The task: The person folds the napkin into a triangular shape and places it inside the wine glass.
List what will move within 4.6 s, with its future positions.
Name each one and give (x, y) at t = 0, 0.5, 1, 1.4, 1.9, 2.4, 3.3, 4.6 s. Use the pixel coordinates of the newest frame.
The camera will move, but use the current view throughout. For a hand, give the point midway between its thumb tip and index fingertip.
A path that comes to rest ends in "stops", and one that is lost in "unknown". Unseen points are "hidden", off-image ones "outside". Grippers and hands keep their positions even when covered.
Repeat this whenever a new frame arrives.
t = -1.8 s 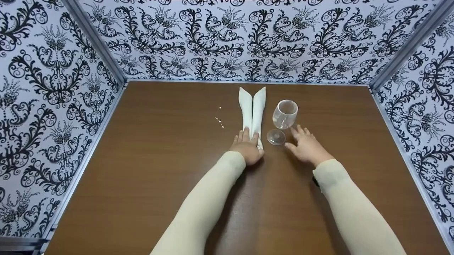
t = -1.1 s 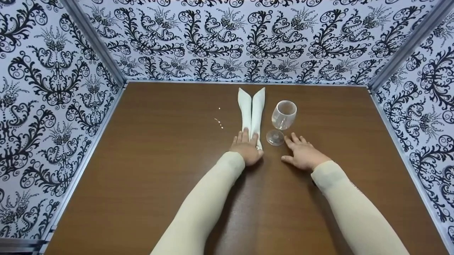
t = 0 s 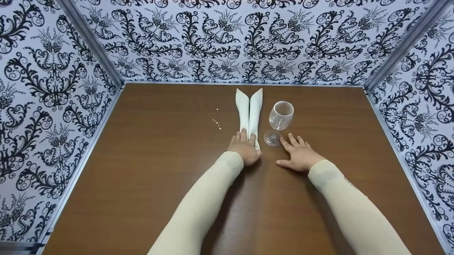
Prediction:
white cloth napkin: (249, 122) (249, 122) (246, 122) (245, 123) (239, 122) (239, 123) (232, 123) (230, 114)
left hand: (258, 143) (251, 142) (248, 134) (247, 137) (245, 135) (242, 140) (241, 133) (237, 114)

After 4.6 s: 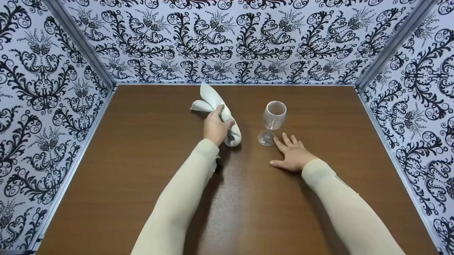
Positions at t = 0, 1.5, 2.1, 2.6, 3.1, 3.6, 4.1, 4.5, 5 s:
white cloth napkin: (223, 115) (243, 78) (251, 80) (252, 82) (252, 83) (249, 83) (251, 83) (249, 84) (251, 87)
left hand: (230, 114) (251, 78) (261, 82) (262, 84) (267, 86) (272, 91) (275, 92) (273, 92) (270, 95)

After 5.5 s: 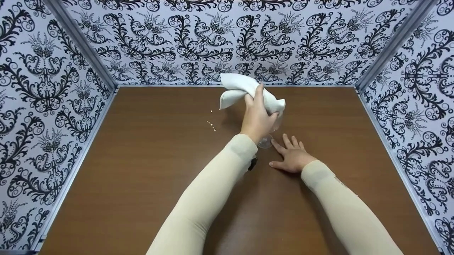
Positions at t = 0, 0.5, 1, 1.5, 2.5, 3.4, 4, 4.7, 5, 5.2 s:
left hand: (271, 99) (270, 94) (270, 95) (271, 96) (275, 99) (273, 100) (273, 101) (278, 107) (278, 107) (274, 105)

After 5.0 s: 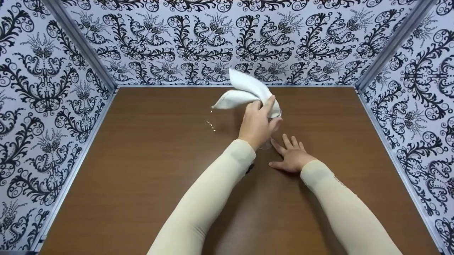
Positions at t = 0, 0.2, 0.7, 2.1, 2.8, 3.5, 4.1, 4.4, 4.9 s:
left hand: (278, 107) (274, 105) (275, 106) (277, 110) (276, 110) (275, 108) (250, 105) (249, 111) (251, 111)

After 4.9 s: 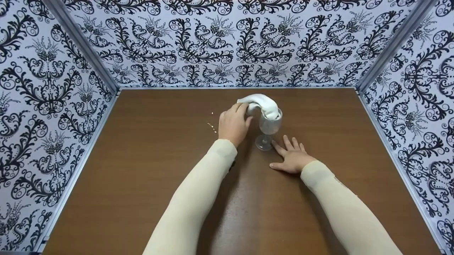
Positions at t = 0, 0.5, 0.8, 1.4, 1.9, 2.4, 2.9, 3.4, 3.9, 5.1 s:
white cloth napkin: (261, 103) (261, 104) (262, 104) (261, 104) (262, 107) (262, 107) (266, 107) (271, 109) (271, 112) (271, 114)

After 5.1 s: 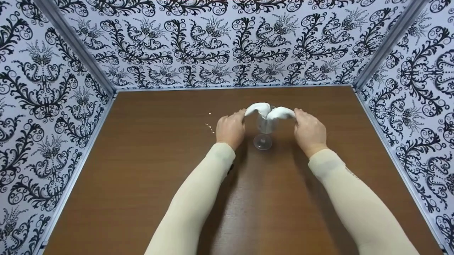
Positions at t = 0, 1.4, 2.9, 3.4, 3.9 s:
left hand: (244, 115) (245, 123) (247, 124) (250, 127) unknown
right hand: (298, 116) (292, 120) (290, 126) (287, 133) unknown

